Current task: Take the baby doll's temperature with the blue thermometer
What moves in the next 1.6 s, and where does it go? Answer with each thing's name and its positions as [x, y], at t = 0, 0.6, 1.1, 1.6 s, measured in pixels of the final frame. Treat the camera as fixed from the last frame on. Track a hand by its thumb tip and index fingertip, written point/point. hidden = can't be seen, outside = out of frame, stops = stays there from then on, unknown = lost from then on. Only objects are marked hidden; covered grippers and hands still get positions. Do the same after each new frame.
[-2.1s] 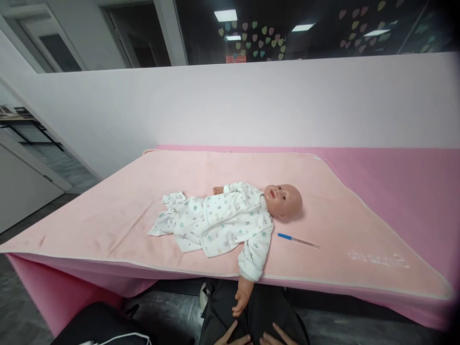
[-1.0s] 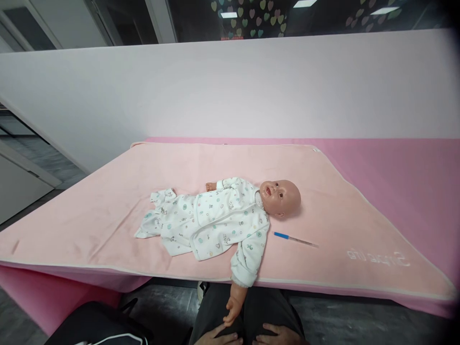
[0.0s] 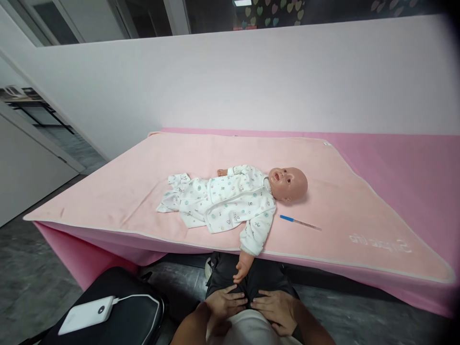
left hand: [232, 321]/[246, 313] [229, 320]/[246, 307] [230, 311]/[247, 298] [236, 307]/[248, 291]
right hand: [274, 331]/[249, 314] [272, 316]/[251, 302] [272, 308]/[252, 296] [268, 298]/[249, 286]

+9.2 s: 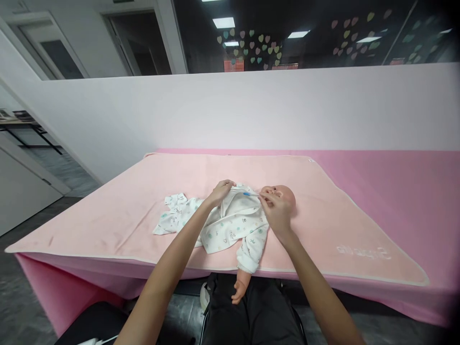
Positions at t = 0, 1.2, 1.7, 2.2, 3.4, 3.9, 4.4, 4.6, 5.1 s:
left hand: [235, 183]/[237, 187] [235, 186]/[236, 179] [235, 188]/[231, 192] [223, 185]/[225, 188] [230, 192]/[227, 194] [227, 188]/[226, 193] stops
right hand: [262, 196]/[258, 195] [267, 191]/[265, 189] [288, 184]/[278, 188] [296, 186]/[293, 187] [287, 186]/[281, 185] [288, 186]/[283, 184] [295, 185]/[290, 183] [292, 186]/[287, 185] [288, 187]/[281, 186]

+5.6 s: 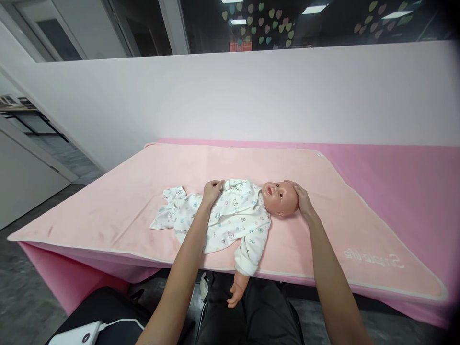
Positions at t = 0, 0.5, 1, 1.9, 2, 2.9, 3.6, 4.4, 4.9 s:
blue-tipped thermometer: hidden hidden hidden [266, 168] [267, 172] [299, 236] stops
left hand: [224, 181]/[222, 186] [254, 208]/[254, 202] [233, 181]/[236, 183] [248, 196]/[250, 197] [252, 203]/[253, 201] [245, 191]/[245, 191] [248, 196]/[250, 193] stops
right hand: [293, 183]/[286, 182] [292, 183]/[285, 183] [253, 193]/[246, 193] [290, 172]/[286, 168] [295, 176]/[293, 170] [266, 216]/[259, 206] [251, 202]/[246, 195] [253, 200]/[251, 194] [256, 202]/[251, 198]

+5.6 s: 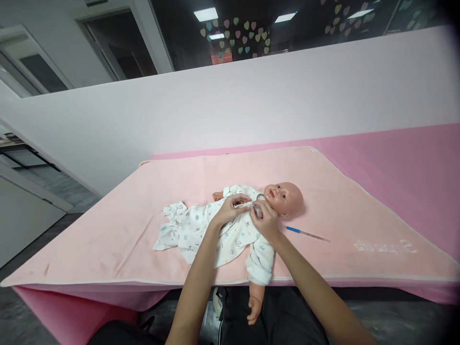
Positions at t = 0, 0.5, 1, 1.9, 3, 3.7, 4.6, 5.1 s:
left hand: [250, 208]/[252, 201] [247, 214]/[246, 206] [243, 224]/[243, 216] [243, 223]/[243, 219] [244, 225]/[243, 220] [235, 225]/[237, 227] [221, 233]/[221, 222] [221, 230]/[223, 224]
right hand: [254, 208]/[252, 205] [257, 208]/[253, 203] [248, 222]/[242, 215] [247, 218]/[244, 216] [248, 219]/[246, 220] [245, 218]/[244, 217] [233, 232]/[226, 227] [232, 229]/[232, 228]

